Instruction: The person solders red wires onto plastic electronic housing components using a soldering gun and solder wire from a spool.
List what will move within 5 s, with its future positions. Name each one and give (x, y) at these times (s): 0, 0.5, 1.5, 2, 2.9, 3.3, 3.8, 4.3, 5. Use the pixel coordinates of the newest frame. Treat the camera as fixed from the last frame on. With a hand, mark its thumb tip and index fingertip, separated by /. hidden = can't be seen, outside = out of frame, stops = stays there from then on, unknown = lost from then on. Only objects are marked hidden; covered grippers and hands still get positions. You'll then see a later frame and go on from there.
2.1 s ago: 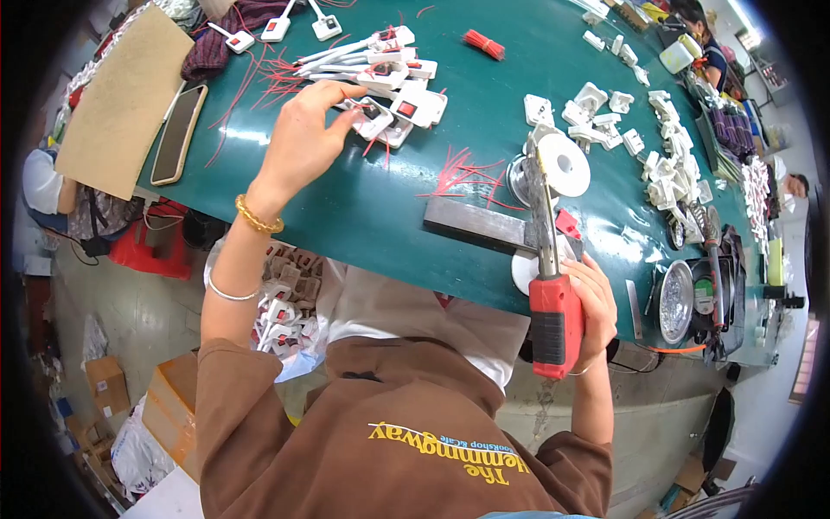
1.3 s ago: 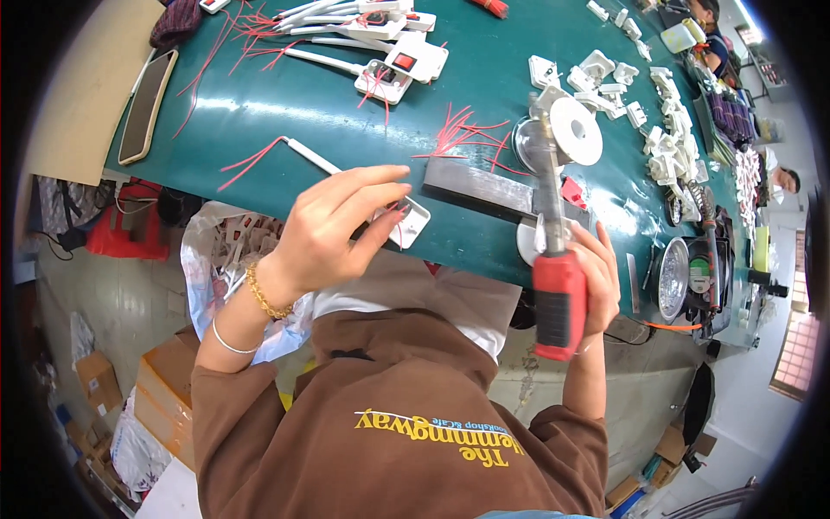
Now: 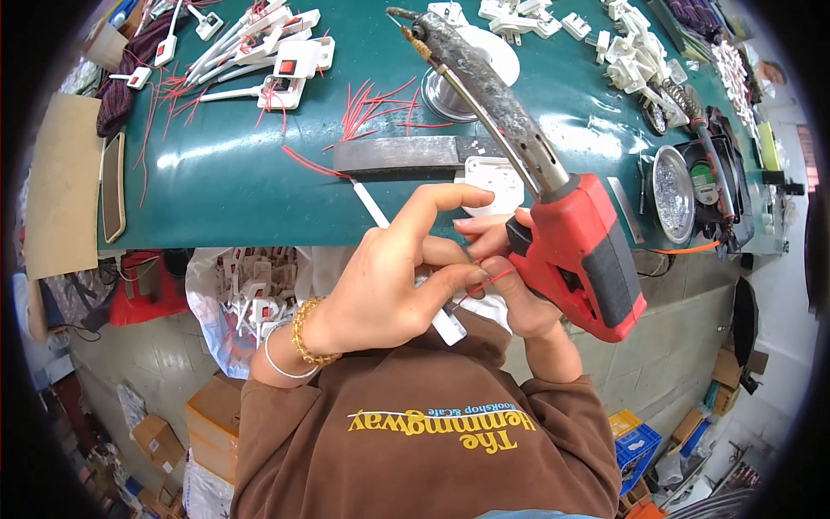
red soldering gun: (568, 221) (634, 217) (670, 292) (693, 271) (675, 270) (669, 293) (689, 303) (609, 209) (610, 186)
white switch housing with stem and red wires: (438, 315) (475, 266) (490, 239) (499, 237) (502, 238) (502, 240) (499, 243) (489, 243) (489, 241)
left hand: (469, 266)/(477, 199) (482, 226)/(478, 219) (482, 188)/(482, 180) (482, 190)/(487, 182) (484, 190)/(486, 183) (484, 190)/(486, 182) (484, 187)/(482, 181) (487, 188)/(482, 184) (500, 214)/(502, 200)
right hand: (482, 263)/(487, 230) (532, 235)/(570, 198) (674, 377)/(634, 303) (693, 348)/(665, 309) (682, 346)/(657, 307) (651, 374)/(649, 315) (665, 371)/(652, 305) (536, 251)/(557, 225) (538, 225)/(575, 188)

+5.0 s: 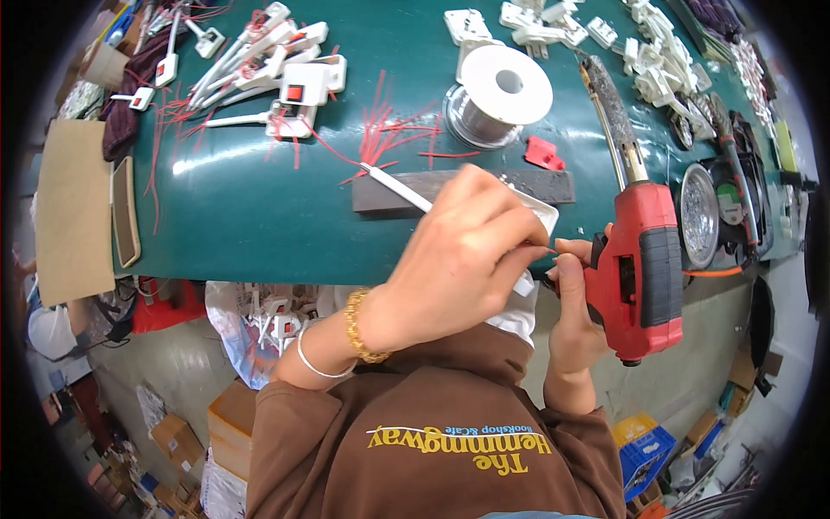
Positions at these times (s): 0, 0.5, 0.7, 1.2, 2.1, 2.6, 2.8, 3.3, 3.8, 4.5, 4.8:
red soldering gun: (642, 221) (673, 379) (648, 383) (632, 389) (630, 402) (658, 389) (674, 336) (686, 287) (703, 276) (703, 265) (708, 263)
white switch housing with stem and red wires: (516, 278) (516, 281) (518, 284) (519, 285) (519, 283) (511, 273) (512, 268) (498, 347) (279, 315) hidden hidden
white plug base: (534, 215) (531, 220) (531, 221) (532, 220) (534, 222) (527, 224) (527, 222) (512, 281) (281, 303) hidden hidden
left hand: (528, 251)/(531, 239) (506, 234)/(505, 225) (502, 231)/(505, 225) (505, 232)/(507, 225) (506, 233)/(511, 227) (499, 239)/(506, 230) (499, 242)/(506, 225) (437, 332)/(478, 290) (276, 315)/(270, 296) (571, 1)/outside outside
right hand: (566, 259)/(606, 220) (645, 446)/(645, 356) (629, 441)/(607, 414) (567, 436)/(591, 428) (547, 449)/(592, 427) (602, 449)/(623, 367) (626, 403)/(627, 329) (659, 330)/(647, 272) (684, 302)/(671, 250) (687, 300)/(678, 234) (692, 306)/(680, 237)

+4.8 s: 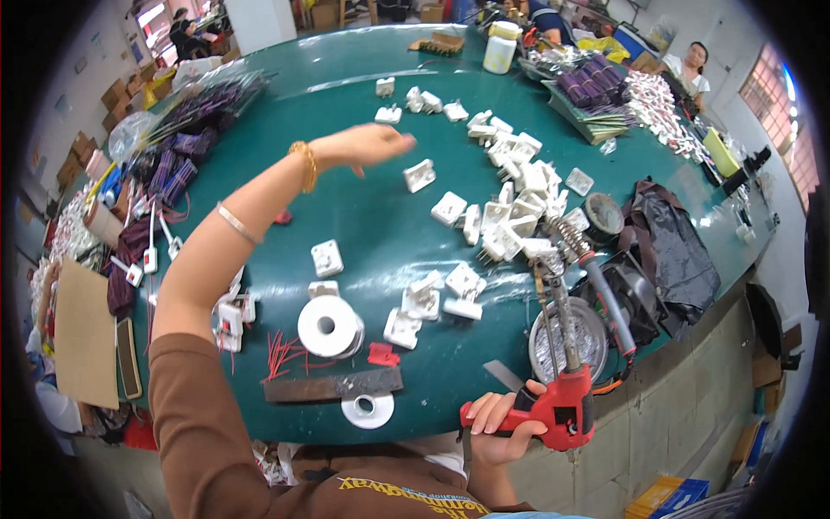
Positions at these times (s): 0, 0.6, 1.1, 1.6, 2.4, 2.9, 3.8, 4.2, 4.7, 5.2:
red soldering gun: (567, 389) (567, 385) (568, 413) (567, 411) (560, 415) (566, 421) (578, 433) (576, 433) (574, 424) (573, 421)
pile of white plug bases: (516, 195) (516, 195) (516, 195) (498, 211) (458, 242) (436, 261) stops
white plug base: hidden hidden hidden (558, 155) (558, 155) (558, 155) (558, 155) (545, 150) (534, 147) hidden
white plug base: hidden hidden hidden hidden (531, 142) (531, 142) (531, 142) (523, 141) (517, 141) (493, 131)
small bunch of white plug bases: (409, 101) (409, 101) (409, 101) (409, 101) (409, 101) (409, 101) (409, 101) (409, 101) (409, 101) (475, 146)
white plug base: (580, 182) (580, 182) (580, 182) (550, 169) hidden hidden hidden hidden hidden hidden
white plug base: hidden hidden hidden hidden hidden hidden (580, 238) (558, 212) hidden hidden
left hand: (414, 141)/(398, 147) (471, 133)/(467, 128) (562, 180)/(564, 148) (533, 195)/(526, 187) (515, 249)/(510, 228) (524, 217)/(516, 212) (580, 251)/(578, 251) (565, 212)/(567, 211) (558, 179)/(562, 154) (496, 144)/(486, 139)
right hand: (547, 433)/(531, 376) (541, 419)/(538, 368) (525, 440)/(542, 380) (526, 437)/(544, 384) (518, 436)/(541, 386) (525, 436)/(552, 387) (536, 450)/(561, 400) (536, 447)/(561, 398) (539, 434)/(559, 395) (542, 417)/(559, 391)

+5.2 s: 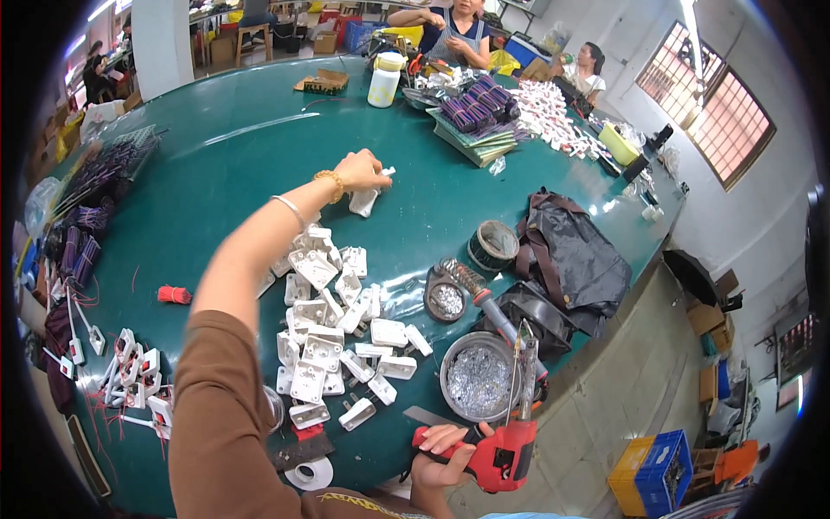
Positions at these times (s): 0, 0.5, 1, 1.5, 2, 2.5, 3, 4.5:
red soldering gun: (508, 444) (505, 442) (513, 438) (486, 410) (443, 376) (465, 386) (503, 404) (510, 420)
white plug base: hidden hidden (263, 272) (264, 264) (265, 256) (253, 259) (232, 458) (304, 471)
pile of white plug bases: (331, 324) (331, 324) (346, 323) (351, 347) (344, 349) stops
white plug base: (385, 173) (380, 305) hidden hidden hidden hidden hidden hidden
small bunch of white plug bases: (366, 195) (349, 337) hidden hidden hidden hidden hidden hidden
left hand: (388, 186)/(378, 181) (372, 315)/(365, 304) (326, 233)/(322, 221) (316, 279)/(320, 255) (266, 243)/(261, 236) (251, 247)/(253, 238) (227, 440)/(228, 419) (251, 470)/(257, 488)
right hand: (476, 447)/(488, 419) (467, 447)/(486, 419) (469, 436)/(488, 409) (437, 417)/(421, 420) (393, 403)/(409, 393) (419, 410)/(433, 389) (455, 412)/(474, 389) (464, 423)/(482, 395)

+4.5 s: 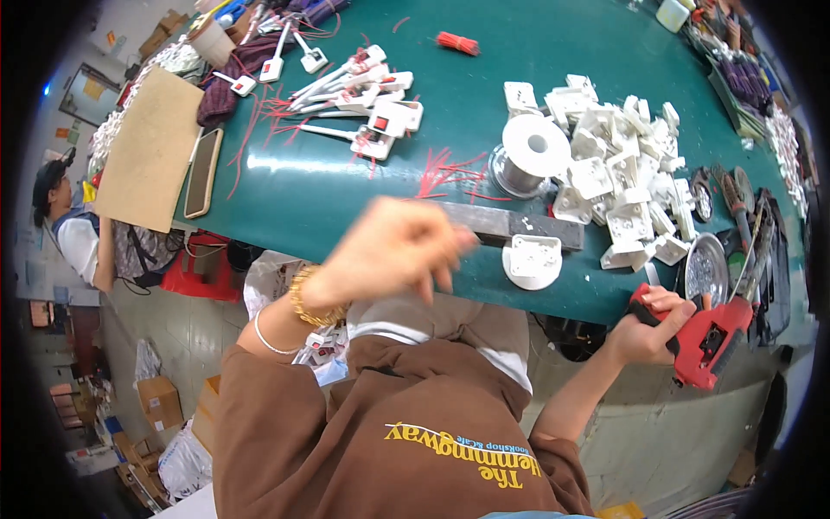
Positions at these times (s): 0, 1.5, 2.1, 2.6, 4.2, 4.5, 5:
red soldering gun: (721, 324) (618, 297) (617, 317) (689, 362) (694, 305) (699, 323) (706, 342)
white switch housing with stem and red wires: hidden (467, 305) (493, 338) (505, 286) hidden (507, 281) (501, 278)
left hand: (457, 227)/(437, 257) (484, 258)/(489, 259) (507, 308)/(506, 300) (521, 261)/(517, 260) unknown
right hand: (691, 301)/(708, 288) (525, 310)/(577, 270) (532, 312)/(535, 307) (668, 428)/(658, 360) (702, 368)/(672, 353) (699, 384)/(683, 377) (705, 402)/(680, 358)

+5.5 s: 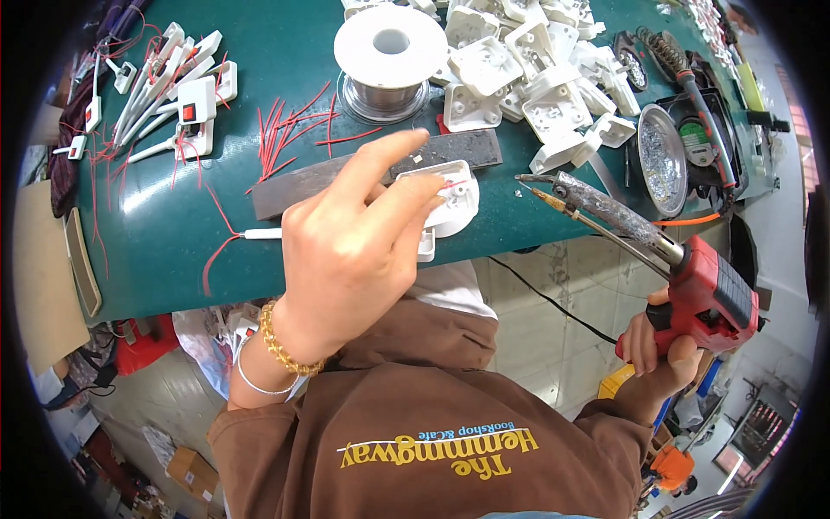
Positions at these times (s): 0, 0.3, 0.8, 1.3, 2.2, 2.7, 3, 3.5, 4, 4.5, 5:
red soldering gun: (694, 272) (678, 289) (655, 312) (650, 308) (658, 321) (677, 342) (699, 214) (591, 143) (604, 177) (599, 195) (520, 205)
white switch housing with stem and red wires: (415, 243) (402, 247) (411, 229) (414, 235) (420, 235) (418, 233) (404, 233) (399, 235) (422, 229) (227, 345) hidden
white plug base: (444, 193) (438, 198) (447, 193) (448, 193) (451, 193) (454, 193) (440, 195) (444, 193) (452, 188) (235, 330) hidden
white plug base: (560, 152) (560, 152) (560, 152) (560, 152) (560, 152) (560, 152) (560, 152) (544, 189) (547, 196) (482, 172) (429, 213)
left hand: (424, 202)/(420, 195) (429, 223)/(429, 213) (434, 210)/(422, 206) (433, 213)/(420, 210) (431, 208)/(422, 204) (431, 208)/(422, 204) (424, 213)/(415, 210) (439, 227)/(414, 208) (438, 225)/(433, 202) (243, 355)/(233, 346) (335, 324)/(315, 304)
right hand: (691, 352)/(651, 284) (672, 368)/(634, 295) (652, 395)/(623, 318) (651, 392)/(616, 367) (642, 399)/(622, 344) (636, 400)/(650, 349) (617, 220)/(661, 189) (573, 179)/(603, 157) (547, 206)/(595, 192) (507, 200)/(553, 171) (473, 230)/(514, 194)

